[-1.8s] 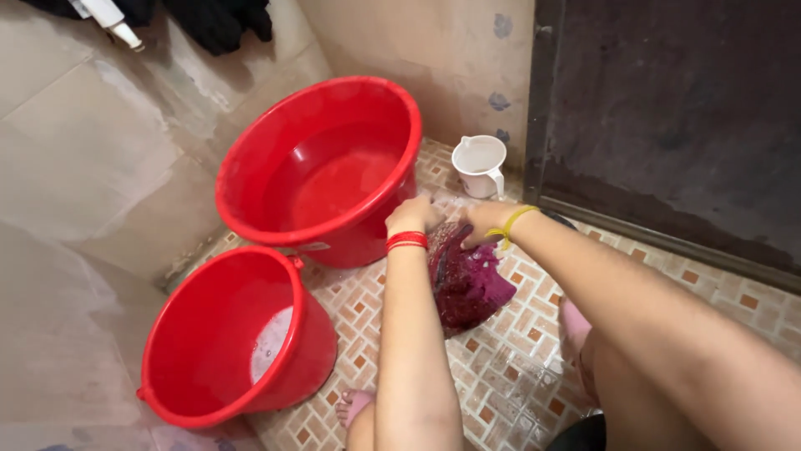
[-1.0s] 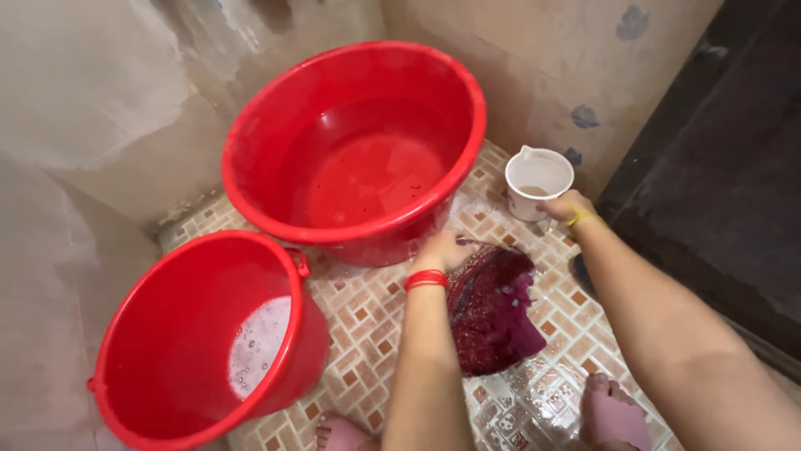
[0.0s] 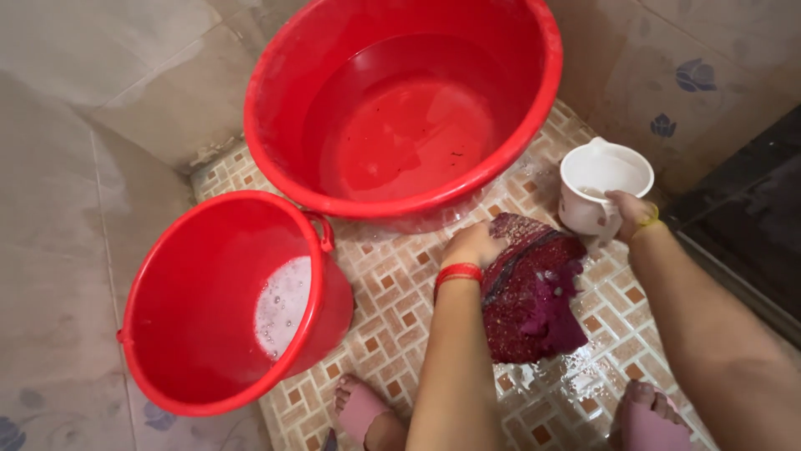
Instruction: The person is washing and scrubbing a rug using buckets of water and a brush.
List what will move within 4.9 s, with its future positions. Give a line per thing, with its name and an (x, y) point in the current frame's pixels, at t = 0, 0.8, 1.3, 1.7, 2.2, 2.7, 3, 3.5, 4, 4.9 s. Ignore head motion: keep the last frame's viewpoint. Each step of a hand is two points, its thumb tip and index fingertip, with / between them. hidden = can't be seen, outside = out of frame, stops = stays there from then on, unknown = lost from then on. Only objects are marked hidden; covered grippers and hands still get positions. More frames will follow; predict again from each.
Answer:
white plastic mug: (602, 185) (583, 324) (576, 330) (547, 330) (550, 393) (558, 310) (502, 327) (620, 297) (541, 230) (360, 178)
maroon knitted rug: (523, 288) (500, 328) stops
left hand: (507, 244)/(494, 229) (439, 301)/(426, 278) (423, 309)/(423, 295) (418, 307)/(416, 292) (415, 303)/(414, 290) (421, 306)/(420, 291) (421, 307)/(420, 291) (419, 305)/(419, 292) (417, 297)/(415, 286) (355, 283)/(325, 251)
right hand: (608, 188)/(607, 194) (557, 276)/(588, 265) (542, 277)/(568, 250) (526, 299)/(538, 263) (520, 348)/(514, 327) (529, 310)/(526, 292) (479, 332)/(474, 313) (556, 281)/(560, 259) (604, 216)/(612, 199) (375, 185)/(391, 176)

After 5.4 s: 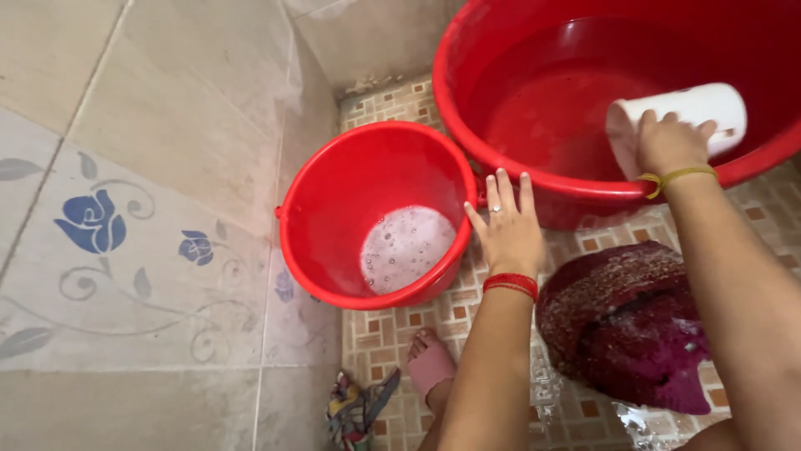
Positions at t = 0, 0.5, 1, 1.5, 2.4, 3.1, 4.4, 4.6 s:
white plastic mug: (673, 125) (591, 99) outside (760, 405) (722, 366) (784, 279) (764, 270) (753, 254)
left hand: (523, 223)/(520, 174) (540, 220)/(536, 177) (628, 238)/(629, 216) (671, 274)/(665, 263) (614, 266)/(612, 259) (632, 277)/(615, 275) (635, 311)/(632, 306) (606, 313)/(601, 304)
right hand: (645, 148)/(649, 128) (667, 74)/(664, 74) outside (769, 363)/(774, 361) (715, 325)/(748, 327) outside (760, 300)/(743, 308) (743, 297)/(740, 293)

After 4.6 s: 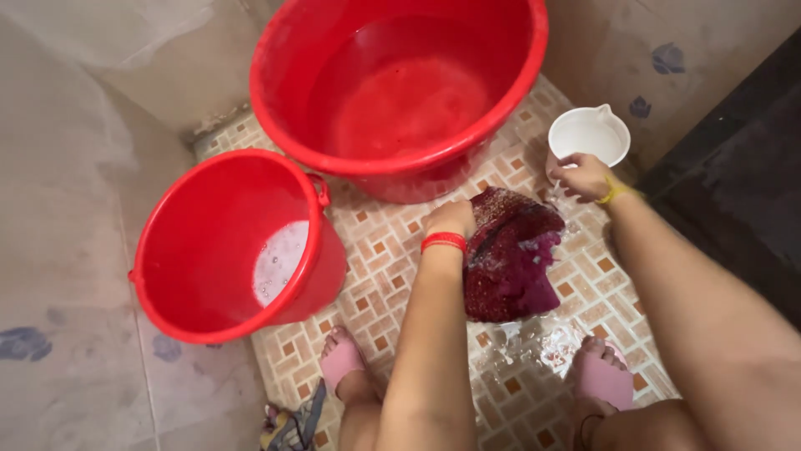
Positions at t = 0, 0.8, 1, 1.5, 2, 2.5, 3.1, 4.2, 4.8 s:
maroon knitted rug: (506, 256) (506, 256) (506, 256) (475, 215) (474, 149) (477, 222) (480, 210) (493, 210) (504, 149)
left hand: (465, 221)/(465, 217) (416, 257)/(408, 241) (442, 271)/(439, 266) (441, 222)/(426, 237) (453, 171)/(460, 169) (464, 228)/(431, 230) (481, 207)/(476, 207) (456, 213)/(441, 231) (495, 156)/(496, 167)
right hand: (558, 169)/(561, 168) (517, 172)/(515, 161) (505, 191)/(509, 177) (482, 202)/(495, 192) (497, 142)/(489, 154) (487, 219)/(500, 200) (484, 234)/(490, 193) (493, 200)/(498, 200) (519, 188)/(524, 157)

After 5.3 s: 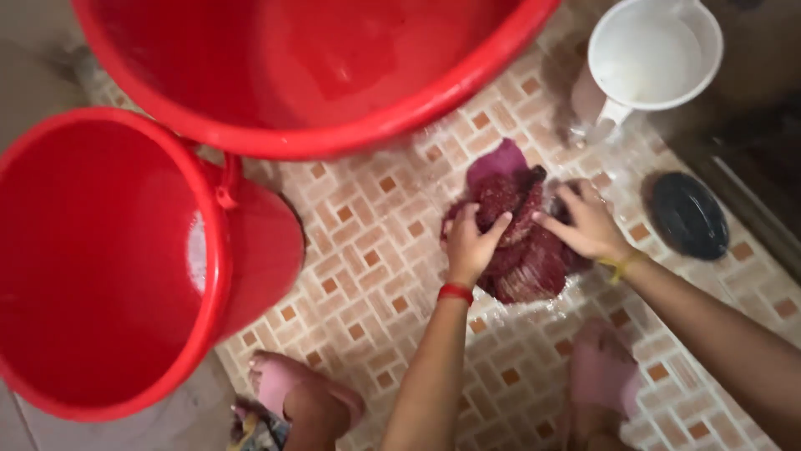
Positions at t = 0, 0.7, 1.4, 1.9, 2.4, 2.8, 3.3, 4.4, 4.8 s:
maroon knitted rug: (514, 228) (557, 192) (506, 235) (514, 239) (544, 189) (501, 244) (506, 248) (498, 254) (504, 256)
left hand: (501, 216)/(474, 208) (500, 176)/(518, 187) (477, 228)/(468, 232) (499, 195)/(482, 195) (493, 209)/(460, 192) (471, 247)/(424, 232) (473, 206)/(442, 205) (472, 253)/(447, 240) (424, 222)/(422, 226)
right hand: (540, 219)/(554, 190) (584, 152)/(574, 147) (533, 217)/(554, 223) (522, 201)/(520, 203) (540, 230)/(563, 212) (486, 254)/(510, 240) (566, 220)/(549, 229) (515, 263)/(534, 232) (578, 197)/(573, 203)

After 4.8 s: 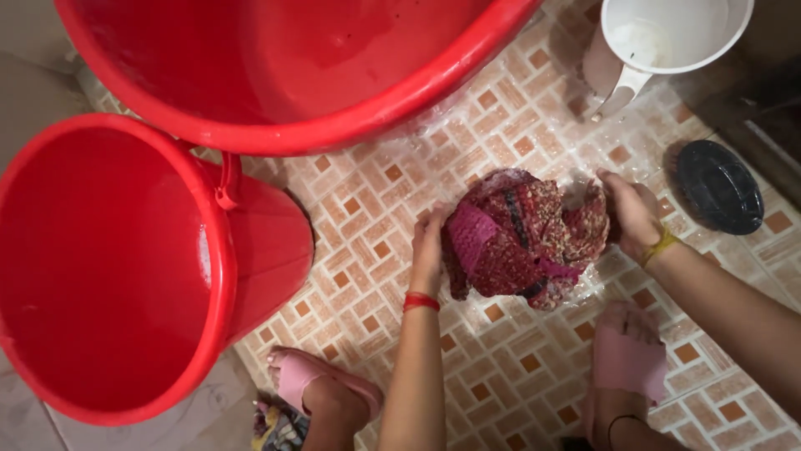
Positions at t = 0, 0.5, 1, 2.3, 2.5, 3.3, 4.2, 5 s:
maroon knitted rug: (523, 237) (523, 218) (518, 240) (512, 258) (506, 207) (503, 199) (492, 200) (572, 226)
left hand: (440, 205)/(438, 211) (500, 175)/(478, 167) (521, 305)/(495, 285) (528, 320)/(511, 254) (523, 241)/(483, 180) (514, 221)/(476, 160) (449, 186)/(409, 173) (545, 255)/(417, 140)
right hand: (599, 172)/(593, 180) (528, 187)/(524, 165) (533, 295)/(550, 255) (558, 290)/(528, 240) (532, 210)/(517, 170) (522, 214)/(513, 150) (525, 187)/(528, 171) (615, 277)/(555, 181)

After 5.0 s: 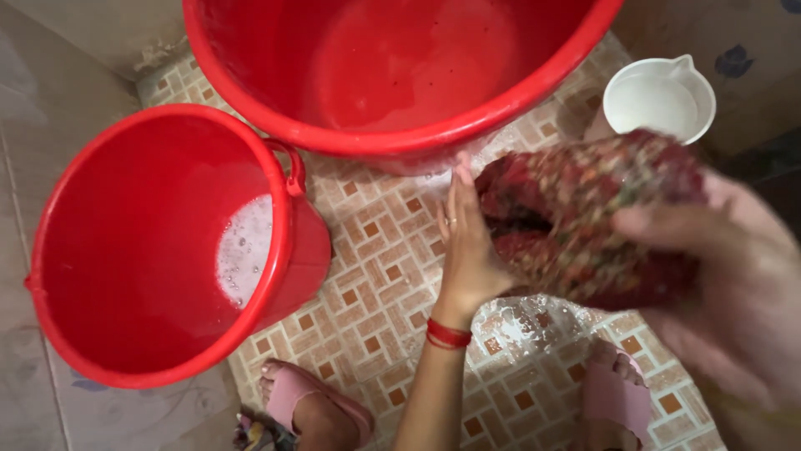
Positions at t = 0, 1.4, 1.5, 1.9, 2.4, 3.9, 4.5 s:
maroon knitted rug: (578, 223) (502, 253) (499, 253) (503, 266) (513, 288) (523, 240) (518, 273)
left hand: (546, 271)/(461, 165) (483, 286)/(452, 250) (472, 284)/(442, 252) (459, 232)/(455, 233) (522, 315)/(500, 252) (530, 244)/(494, 192) (478, 235)/(452, 226)
right hand: (619, 208)/(579, 169) (554, 252)/(559, 233) (566, 234)/(569, 223) (503, 207)/(491, 208) (518, 328)/(530, 240) (537, 262)/(532, 214) (549, 265)/(555, 238)

